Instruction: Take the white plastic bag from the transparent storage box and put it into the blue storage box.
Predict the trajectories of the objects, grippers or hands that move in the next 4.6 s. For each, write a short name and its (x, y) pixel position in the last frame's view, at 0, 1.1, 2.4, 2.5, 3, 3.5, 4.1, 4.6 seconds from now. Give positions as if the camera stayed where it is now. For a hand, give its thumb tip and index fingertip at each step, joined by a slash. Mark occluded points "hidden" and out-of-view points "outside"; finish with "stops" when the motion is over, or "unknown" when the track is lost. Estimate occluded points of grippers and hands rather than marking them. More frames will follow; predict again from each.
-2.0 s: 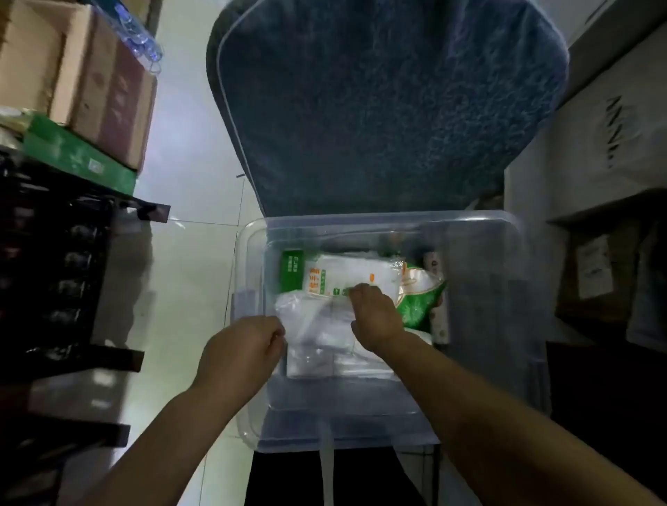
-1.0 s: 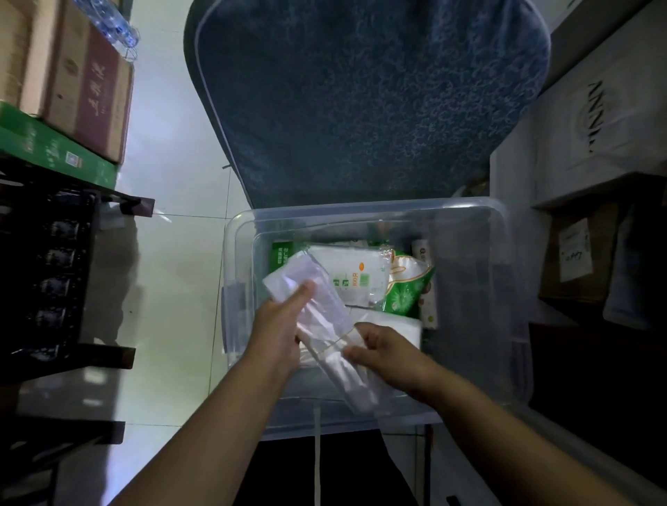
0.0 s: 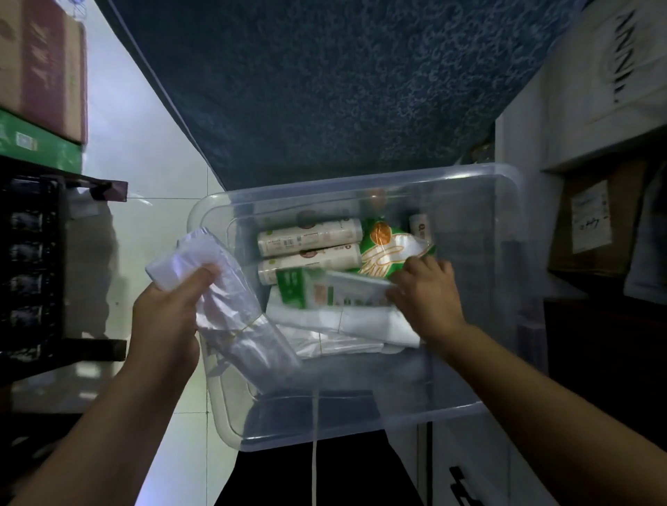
crinkled translucent plastic bag bundle: (229, 311) (235, 315) (286, 459) outside hidden hidden hidden hidden
flat translucent plastic bag bundle: (339, 343) (339, 343) outside hidden hidden hidden hidden hidden
white banded roll of bags: (342, 319) (367, 289) outside outside hidden hidden hidden hidden
white glove pack with green header: (336, 289) (356, 249) (356, 249) (356, 249) (356, 249) (356, 249) hidden hidden
left hand: (215, 266)/(209, 264) (223, 272)/(215, 264) (306, 310)/(316, 311) (386, 366)/(374, 345) unknown
right hand: (397, 298)/(401, 289) (375, 290)/(376, 283) (442, 439)/(445, 477) outside unknown

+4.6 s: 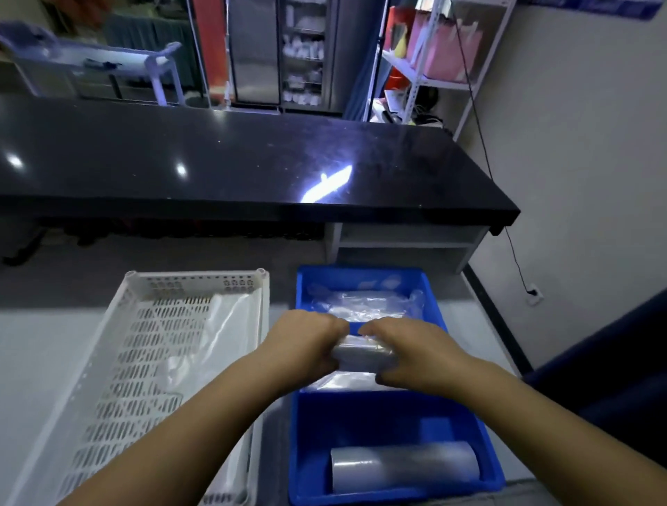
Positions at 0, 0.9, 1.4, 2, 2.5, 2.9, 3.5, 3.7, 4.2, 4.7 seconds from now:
crinkled translucent plastic bag bundle: (360, 353) (435, 292) (424, 282) (364, 349) (366, 352) (378, 320) (366, 331) (371, 339) stops
flat translucent plastic bag bundle: (360, 360) (436, 295) (426, 285) (363, 334) (364, 330) (380, 311) (366, 325) (370, 328) (370, 325) (377, 325)
stack of clear plastic bags: (352, 382) (375, 368) (378, 376) (382, 382) (377, 385) (381, 347) (368, 367) (370, 378) stops
left hand: (338, 350)/(337, 340) (365, 363)/(361, 342) (367, 356)/(361, 350) (387, 376)/(371, 389) (375, 406)/(369, 394) (369, 333)/(373, 346) (337, 379)/(350, 348) (342, 393)/(346, 379) (342, 358)/(343, 333) (341, 356)/(343, 343)
right hand: (379, 373)/(361, 339) (455, 301)/(458, 302) (441, 295)/(447, 296) (380, 350)/(380, 345) (375, 356)/(365, 333) (396, 328)/(396, 342) (390, 351)/(391, 340) (393, 369)/(394, 364) (392, 324)/(386, 321) (393, 342)/(392, 338)

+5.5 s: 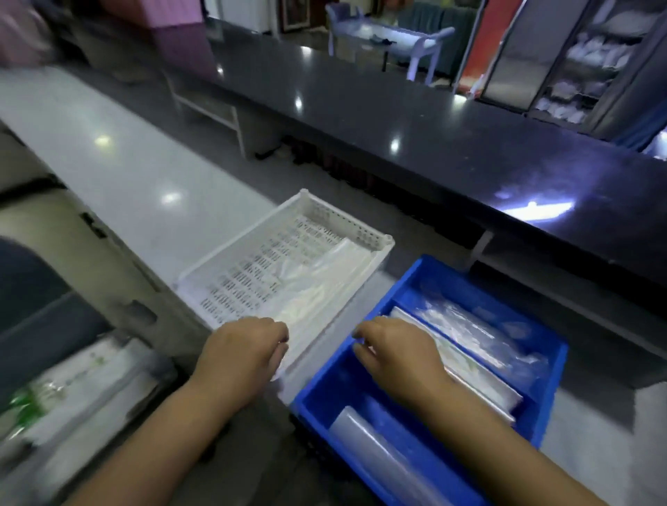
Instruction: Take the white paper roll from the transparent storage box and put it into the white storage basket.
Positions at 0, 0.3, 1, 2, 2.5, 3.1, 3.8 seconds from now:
white banded roll of bags: hidden (82, 396) (82, 396) (77, 397) outside outside outside
white banded roll of bags: (94, 433) (94, 433) (94, 433) (94, 433) (94, 433) (94, 433) (39, 427)
left hand: (276, 360)/(274, 355) (80, 428)/(59, 426) outside outside outside outside outside
right hand: (354, 338)/(351, 329) (189, 362)/(199, 363) outside (76, 384)/(77, 379) outside (40, 413)/(45, 411) (18, 412)/(24, 411)

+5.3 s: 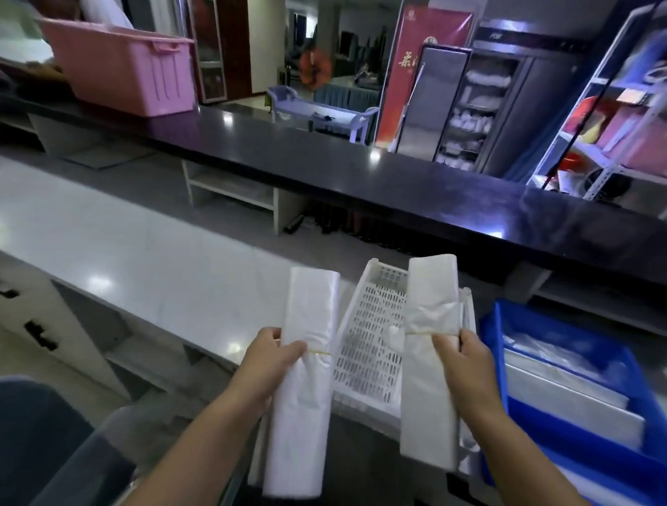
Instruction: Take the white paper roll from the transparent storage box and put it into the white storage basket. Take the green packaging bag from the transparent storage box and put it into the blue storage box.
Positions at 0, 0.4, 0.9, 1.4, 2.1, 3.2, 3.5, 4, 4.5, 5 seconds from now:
white banded roll of bags: (303, 378) (389, 325) (387, 320) (393, 298) (393, 298) (393, 298) (393, 298) (393, 298) hidden hidden
white banded roll of bags: (431, 357) (471, 318) (462, 311) (392, 280) (372, 293) (413, 321) (412, 319) (413, 302) hidden hidden
loose white plastic bags: hidden (419, 374) (419, 374) (428, 354) (438, 363) (448, 356) (441, 349) (441, 332) hidden hidden
left hand: (304, 345)/(300, 339) (380, 303)/(374, 292) (383, 324)/(383, 310) (382, 287)/(381, 283) (363, 290)/(361, 288) (408, 366)/(423, 339) (394, 330)/(403, 325) (310, 380)/(315, 370) outside outside
right hand: (433, 333)/(434, 343) (465, 303)/(469, 312) (451, 300)/(454, 299) (425, 315)/(413, 311) (430, 357)/(424, 354) (440, 351)/(426, 346) (436, 347)/(403, 318) (352, 331)/(340, 339) (185, 496)/(182, 493) outside

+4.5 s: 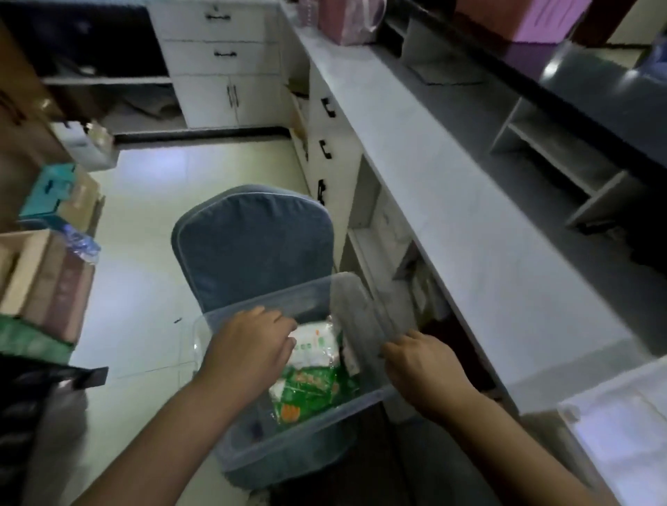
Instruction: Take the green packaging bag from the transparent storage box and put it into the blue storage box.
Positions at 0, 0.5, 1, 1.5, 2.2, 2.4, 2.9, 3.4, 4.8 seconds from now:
white glove pack with green header: (311, 344) (311, 344) (289, 344) (284, 356) (211, 329) (216, 328) (216, 319) (242, 290) outside
green glove pack with hand picture: (313, 388) (313, 388) (313, 388) (313, 388) (309, 361) (315, 370) (321, 362) (365, 318) outside
left hand: (283, 355)/(285, 344) (214, 385)/(218, 369) (227, 381)/(230, 364) (242, 367)/(245, 362) (202, 335)/(203, 330) (205, 338)/(206, 333) (205, 329)/(206, 322) (231, 292)/(228, 295) outside
right hand: (395, 379)/(399, 377) (314, 359)/(310, 355) (302, 335)/(299, 319) (297, 351)/(302, 347) (296, 364)/(295, 362) (315, 366)/(322, 360) (309, 339)/(315, 340) (362, 306)/(364, 307) outside

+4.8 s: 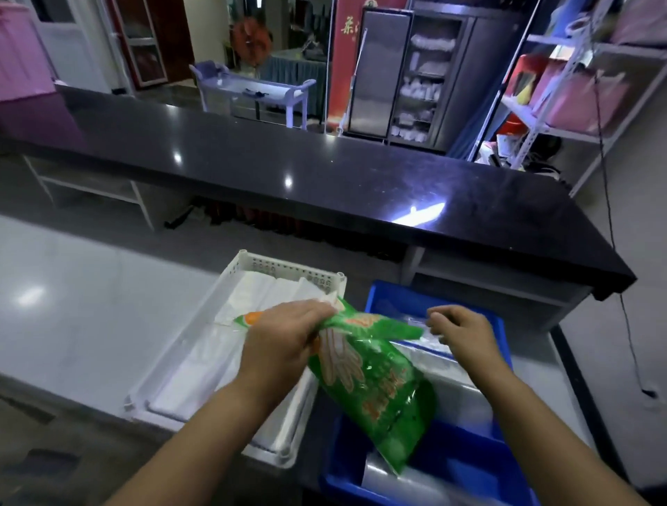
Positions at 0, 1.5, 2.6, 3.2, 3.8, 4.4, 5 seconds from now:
white glove pack with green header: (349, 321) hidden hidden (459, 231) hidden hidden (436, 284)
green glove pack with hand picture: (370, 381) (379, 380) (548, 318) (467, 267) (419, 313) (448, 290) (448, 290)
loose clear plastic gloves: (429, 336) (429, 336) (448, 340) (444, 354) (442, 371) (439, 302) (436, 347)
left hand: (316, 329)/(330, 311) (359, 305)/(355, 301) (427, 344)/(427, 323) (421, 353)/(413, 360) (396, 404)/(405, 381) (433, 297)/(430, 295) (410, 335)/(413, 334)
right hand: (432, 319)/(425, 316) (371, 354)/(383, 329) (544, 310)/(561, 292) (478, 272)/(494, 249) (412, 300)/(423, 280) (460, 327)/(453, 292) (446, 342)/(459, 344)

